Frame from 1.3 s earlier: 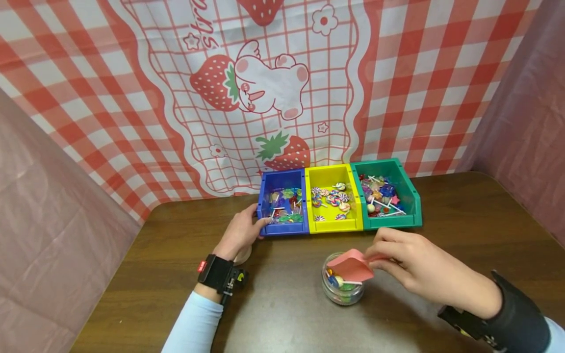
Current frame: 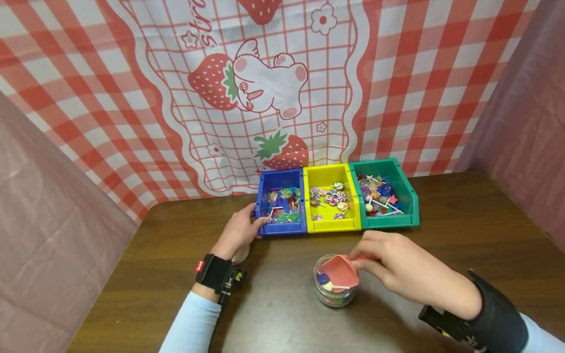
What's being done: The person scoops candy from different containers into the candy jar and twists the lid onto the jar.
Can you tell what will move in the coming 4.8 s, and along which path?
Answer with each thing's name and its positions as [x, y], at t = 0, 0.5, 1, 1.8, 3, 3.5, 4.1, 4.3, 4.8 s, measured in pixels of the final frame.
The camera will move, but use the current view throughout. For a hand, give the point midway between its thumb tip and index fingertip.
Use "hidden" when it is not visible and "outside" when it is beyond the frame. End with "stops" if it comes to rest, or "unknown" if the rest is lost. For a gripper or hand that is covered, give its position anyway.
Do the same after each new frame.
pink plastic scoop: [342, 272] [346, 264] [354, 251] [343, 269] [340, 254] [343, 257] [398, 185] [394, 182] [388, 181]
right hand: [356, 265] [367, 248] [376, 240] [364, 256] [364, 242] [368, 239] [409, 179] [402, 177] [394, 179]

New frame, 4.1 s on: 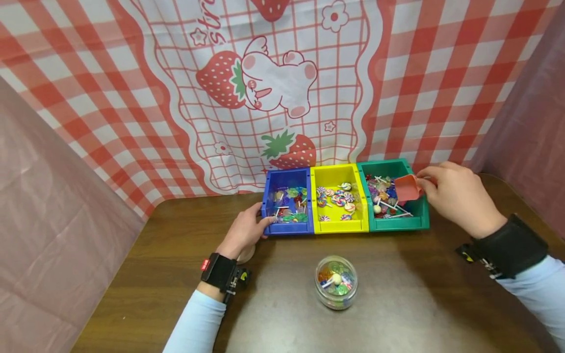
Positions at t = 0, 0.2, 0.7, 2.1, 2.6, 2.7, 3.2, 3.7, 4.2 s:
pink plastic scoop: [408, 187] [404, 183] [397, 182] [402, 185] [403, 184] [403, 184] [404, 183] [379, 203] [360, 248]
right hand: [420, 181] [413, 179] [404, 181] [424, 178] [430, 181] [431, 181] [433, 183] [409, 197] [384, 230]

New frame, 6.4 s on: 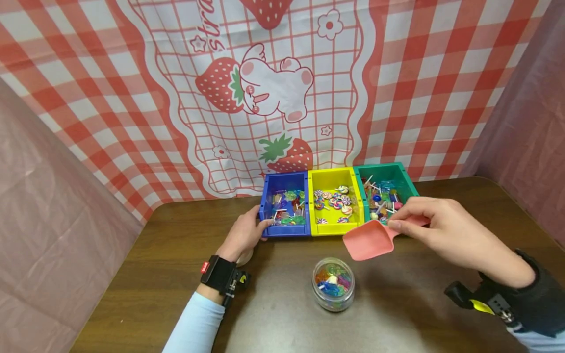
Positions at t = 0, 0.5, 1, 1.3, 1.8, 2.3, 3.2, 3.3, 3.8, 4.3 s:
pink plastic scoop: [372, 239] [404, 195] [391, 179] [386, 179] [393, 190] [390, 191] [390, 191] [391, 189] [395, 187] [396, 184]
right hand: [394, 226] [420, 188] [399, 180] [392, 181] [406, 181] [409, 181] [417, 184] [418, 184] [424, 188] [425, 188]

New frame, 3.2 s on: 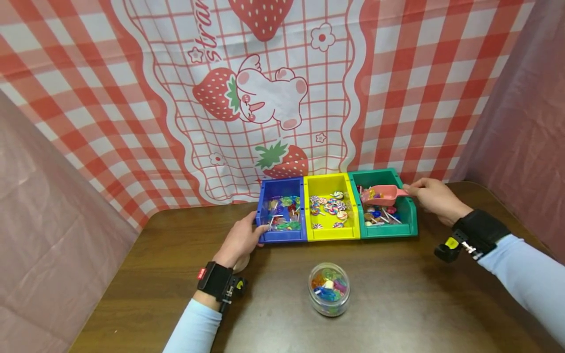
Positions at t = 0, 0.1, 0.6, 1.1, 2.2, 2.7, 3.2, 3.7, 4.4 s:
pink plastic scoop: [383, 195] [384, 194] [388, 192] [389, 189] [353, 260] [351, 263] [350, 265] [351, 261] [353, 261]
right hand: [408, 188] [410, 189] [416, 192] [417, 192] [381, 242] [375, 245] stops

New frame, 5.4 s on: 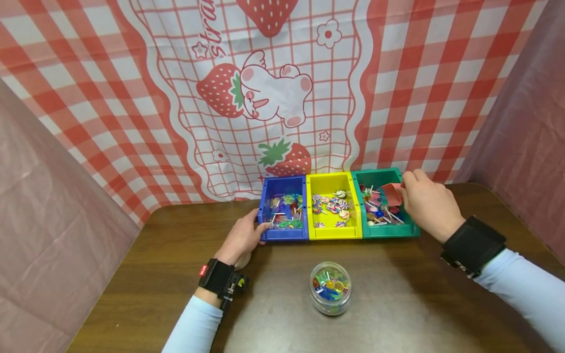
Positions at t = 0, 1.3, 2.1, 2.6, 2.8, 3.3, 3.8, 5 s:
pink plastic scoop: [393, 194] [380, 194] [386, 195] [386, 200] [386, 199] [391, 196] [390, 198] [355, 263]
right hand: [406, 189] [401, 186] [414, 190] [413, 195] [415, 195] [420, 198] [420, 200] [380, 247]

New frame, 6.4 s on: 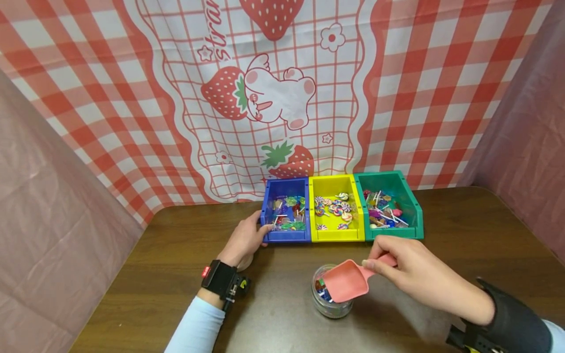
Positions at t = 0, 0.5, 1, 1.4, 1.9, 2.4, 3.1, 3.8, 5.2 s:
pink plastic scoop: [350, 279] [356, 259] [384, 218] [400, 206] [399, 215] [398, 217] [401, 217] stops
cream round jar lid: [245, 261] [245, 261] [245, 261] [245, 261] [245, 261] [245, 261] [245, 261] [245, 252] [286, 268]
left hand: [275, 216] [275, 216] [275, 216] [274, 216] [275, 216] [275, 216] [273, 216] [265, 246] [301, 259]
right hand: [371, 264] [382, 248] [410, 228] [424, 220] [414, 230] [407, 237] [406, 239] [394, 241] [338, 289]

